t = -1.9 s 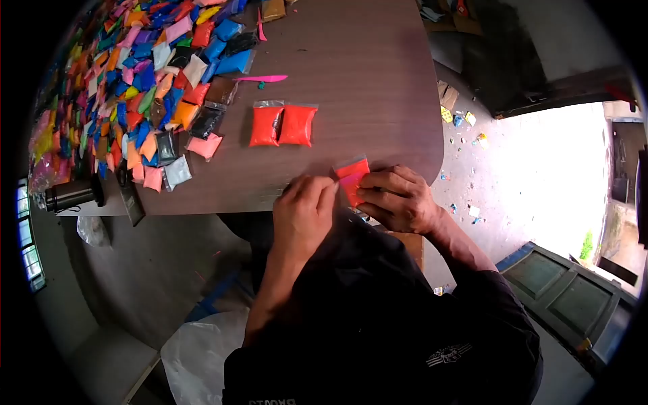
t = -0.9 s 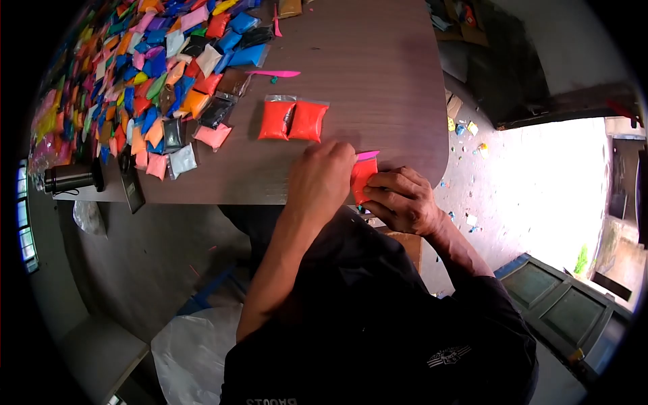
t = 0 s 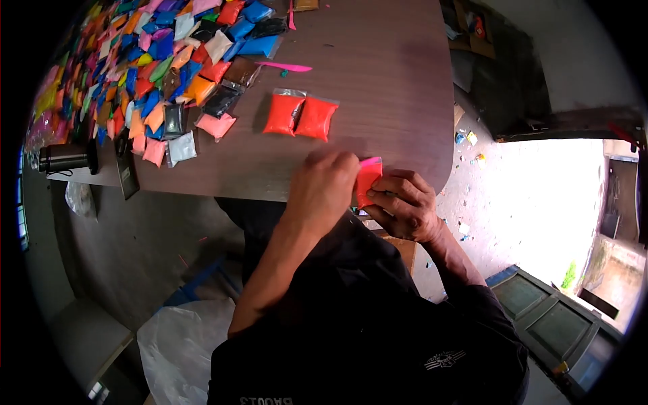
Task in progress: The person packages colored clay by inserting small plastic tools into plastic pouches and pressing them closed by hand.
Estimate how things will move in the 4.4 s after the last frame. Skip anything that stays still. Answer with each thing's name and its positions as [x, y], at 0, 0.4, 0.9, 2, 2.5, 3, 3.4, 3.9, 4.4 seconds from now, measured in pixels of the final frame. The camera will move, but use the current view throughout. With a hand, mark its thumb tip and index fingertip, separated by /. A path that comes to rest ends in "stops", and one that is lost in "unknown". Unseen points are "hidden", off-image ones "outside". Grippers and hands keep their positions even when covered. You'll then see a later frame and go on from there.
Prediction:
red clay pouch: [369, 181] [365, 181] [362, 181] [362, 182] [359, 182] stops
pink plastic clay tool: [362, 164] [355, 183] [348, 188] [346, 195] [336, 192] [336, 194] [346, 199] [332, 192] [254, 154]
left hand: [353, 168]/[350, 170] [347, 189]/[341, 188] [340, 195]/[334, 195] [339, 202]/[333, 204] [332, 198]/[326, 203] [332, 198]/[326, 203] [340, 208]/[335, 206] [329, 198]/[322, 203] [251, 165]/[246, 164]
right hand: [369, 206]/[373, 196] [370, 203]/[374, 192] [372, 196]/[372, 179] [377, 183]/[369, 167] [376, 181]/[371, 168] [375, 179]/[373, 168] [373, 177]/[373, 168] [373, 176]/[373, 169] [354, 207]/[359, 187]

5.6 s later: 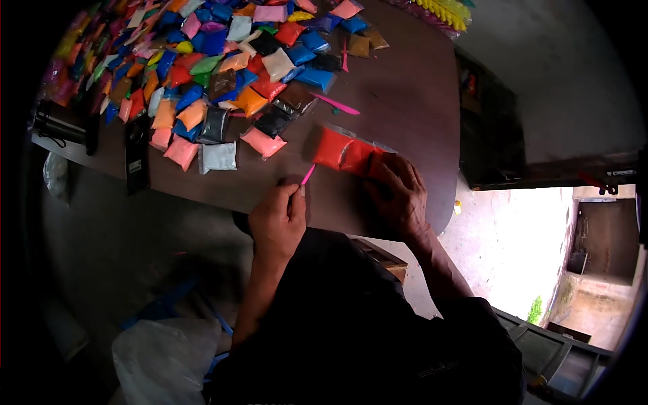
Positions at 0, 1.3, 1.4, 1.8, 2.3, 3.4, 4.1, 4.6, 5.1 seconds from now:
red clay pouch: [379, 164] hidden hidden hidden hidden [364, 148] stops
red clay pouch: [189, 61] [189, 61] [189, 61] [189, 61] [183, 45] [327, 204] [342, 193] [335, 203] [321, 196]
pink plastic clay tool: [305, 179] [295, 163] [295, 162] [297, 165] [298, 165] [251, 176] stops
left hand: [302, 188]/[294, 187] [284, 170]/[280, 167] [284, 169]/[279, 166] [284, 171]/[278, 168] [283, 171]/[274, 169] [314, 195]/[312, 194] [338, 191]/[335, 180] [334, 193]/[333, 192] [314, 178]/[313, 183]
right hand: [370, 185]/[376, 162] [303, 116]/[300, 103] [270, 105]/[265, 91] [186, 75]/[188, 71] [185, 47]/[193, 41] [345, 207]/[337, 196] [350, 191]/[345, 185] [343, 196]/[342, 193] [322, 185]/[319, 183]

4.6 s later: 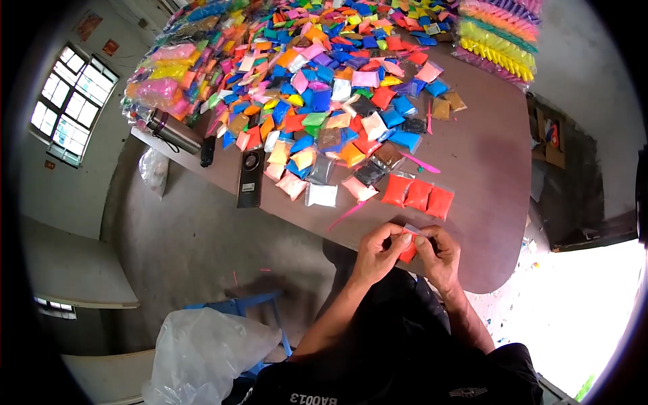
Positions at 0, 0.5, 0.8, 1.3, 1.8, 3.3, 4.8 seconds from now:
red clay pouch: [409, 245] [398, 238] [389, 229] [395, 225] [393, 224] [390, 237] [391, 222]
left hand: [408, 236]/[408, 235] [393, 222]/[393, 226] [385, 230]/[386, 233] [390, 228]/[391, 234] [393, 233]/[392, 238] [379, 226]/[380, 225] [391, 231]/[390, 229]
right hand: [416, 239]/[415, 237] [400, 228]/[398, 226] [395, 223]/[395, 217] [400, 221]/[398, 214] [397, 221]/[394, 215] [394, 226]/[392, 223] [397, 218]/[395, 216]

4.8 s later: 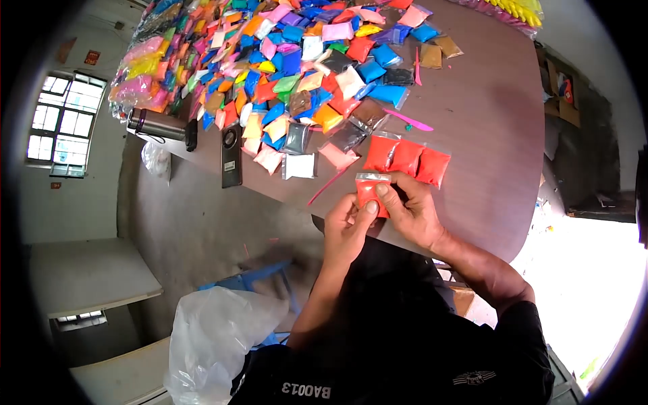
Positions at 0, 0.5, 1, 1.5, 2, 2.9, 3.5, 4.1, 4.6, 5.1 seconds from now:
red clay pouch: [372, 194] [374, 188] [371, 193] [371, 201] [369, 207] [369, 207] [384, 207] [388, 198] [385, 200] [387, 210]
left hand: [372, 205]/[373, 202] [373, 204]/[374, 195] [365, 197]/[365, 191] [361, 197]/[362, 195] [358, 196]/[361, 194] [357, 197]/[359, 192] [382, 216]/[382, 204] [383, 217]/[383, 203] [379, 215]/[379, 205] [380, 216]/[377, 215]
right hand: [378, 190]/[377, 186] [379, 187]/[378, 180] [376, 193]/[374, 183] [374, 195]/[374, 189] [372, 198]/[371, 191] [372, 200]/[370, 192] [389, 214]/[388, 197] [394, 210]/[391, 193] [391, 214]/[388, 199] [391, 216]/[389, 205]

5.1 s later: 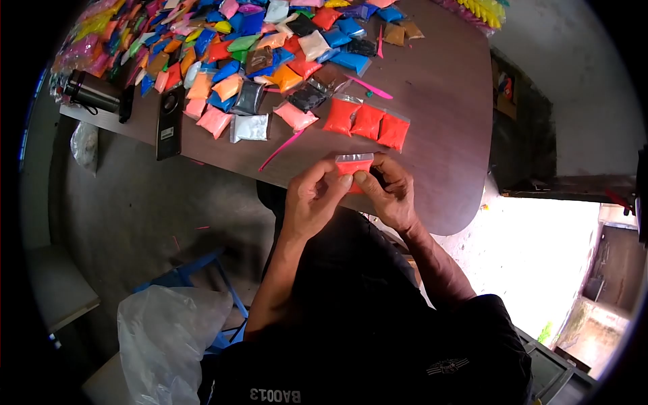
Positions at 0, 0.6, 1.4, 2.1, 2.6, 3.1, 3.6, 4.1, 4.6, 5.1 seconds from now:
red clay pouch: [353, 171] [350, 180] [351, 184] [350, 172] [351, 164] [351, 163] [352, 161] [353, 177] [353, 185] [355, 195]
left hand: [347, 176]/[341, 177] [341, 175]/[339, 174] [344, 171]/[343, 171] [349, 179]/[345, 176] [347, 180]/[344, 171] [348, 181]/[346, 167] [353, 182]/[351, 166] [346, 190]/[344, 184] [349, 188]/[346, 182] [345, 178]/[340, 171]
right hand: [358, 177]/[355, 166] [354, 178]/[353, 166] [354, 174]/[352, 166] [357, 172]/[355, 159] [360, 169]/[357, 151] [360, 170]/[361, 153] [364, 164]/[364, 153] [365, 180]/[363, 169] [360, 184]/[360, 176] [361, 185]/[360, 177]

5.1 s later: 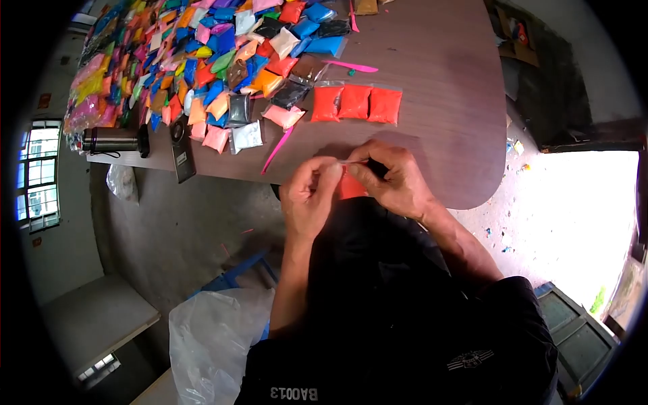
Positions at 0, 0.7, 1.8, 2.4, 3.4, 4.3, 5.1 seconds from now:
red clay pouch: [349, 181] [384, 161] [380, 171] stops
pink plastic clay tool: [277, 149] [279, 147] [368, 166] [380, 157] [370, 172] [379, 177] [380, 175]
left hand: [334, 166]/[331, 160] [281, 154]/[275, 149] [360, 170]/[357, 165] [372, 158]/[371, 154] [362, 173]/[358, 173] [371, 179]/[369, 176] [371, 172]/[369, 172]
right hand: [353, 170]/[352, 162] [397, 169]/[400, 145] [393, 193]/[389, 178] [396, 195]/[393, 184] stops

